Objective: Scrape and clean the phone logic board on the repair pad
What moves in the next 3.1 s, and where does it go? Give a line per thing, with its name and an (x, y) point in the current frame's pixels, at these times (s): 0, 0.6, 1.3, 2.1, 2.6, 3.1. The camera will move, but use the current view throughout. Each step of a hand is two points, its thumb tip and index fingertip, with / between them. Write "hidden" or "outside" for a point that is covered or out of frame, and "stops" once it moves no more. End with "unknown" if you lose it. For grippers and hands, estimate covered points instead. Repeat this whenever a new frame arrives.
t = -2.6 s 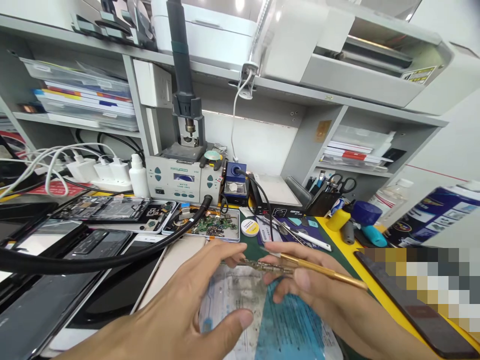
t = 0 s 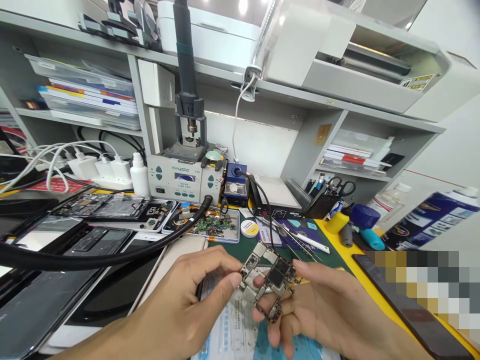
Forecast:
right hand: (287, 261)/(252, 290) (287, 257)/(253, 289) (288, 260)/(253, 292) (286, 258)/(252, 290) (286, 262)/(266, 313) (286, 260)/(266, 310)

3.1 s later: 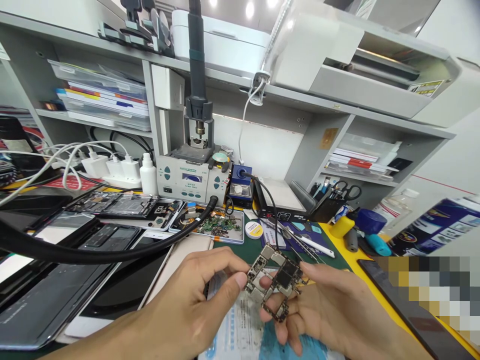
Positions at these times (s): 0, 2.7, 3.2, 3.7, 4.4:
phone logic board: (274, 281) hidden (263, 308) stops
gold-handled scraper knife: (303, 281) hidden (368, 284) (349, 271) (315, 247)

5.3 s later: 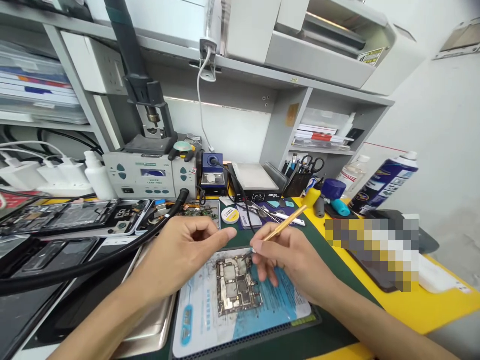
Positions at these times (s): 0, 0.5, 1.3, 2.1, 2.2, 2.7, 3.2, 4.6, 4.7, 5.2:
gold-handled scraper knife: (281, 227) (281, 229) (311, 196) (282, 236) (267, 226) (272, 210) (234, 243) stops
left hand: (237, 230)/(216, 254) (229, 264)/(234, 252) (223, 300)/(236, 261) (214, 271)/(222, 252) (212, 270)/(222, 251) (205, 262)/(218, 250) (207, 265)/(216, 255) (209, 270)/(219, 262) (209, 269)/(219, 261) (207, 267)/(217, 257)
right hand: (245, 247)/(256, 253) (246, 249)/(254, 257) (279, 198)/(279, 209) (268, 219)/(272, 216) (269, 220)/(273, 216) (282, 214)/(286, 209) (270, 217)/(272, 209) (291, 165)/(293, 164) (291, 166)/(293, 166) (296, 168)/(299, 163)

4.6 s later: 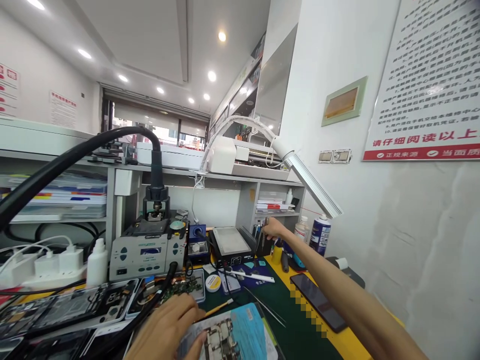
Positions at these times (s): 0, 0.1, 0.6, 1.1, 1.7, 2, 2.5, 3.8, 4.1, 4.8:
blue spray can with red straw: (319, 236) (319, 236) (319, 236) (319, 236) (319, 236) (319, 236) (319, 236) (319, 236) (333, 236) (369, 237)
right hand: (256, 229)/(258, 227) (257, 230)/(258, 228) (259, 231)/(261, 227) (245, 296)/(245, 290) (271, 216)/(271, 214) (269, 217)/(269, 215) (269, 222)/(268, 218) (288, 223)/(289, 216) unknown

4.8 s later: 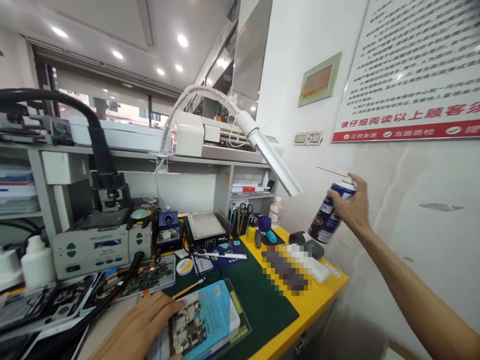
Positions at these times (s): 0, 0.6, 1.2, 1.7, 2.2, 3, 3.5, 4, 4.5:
blue spray can with red straw: (331, 211) outside outside outside outside (337, 227) (293, 210) (289, 213) (284, 216)
right hand: (332, 183)/(344, 173) (268, 359)/(249, 310) outside/(219, 327) outside/(217, 322) outside/(218, 322) (334, 193)/(342, 182) (294, 188)/(297, 185) unknown

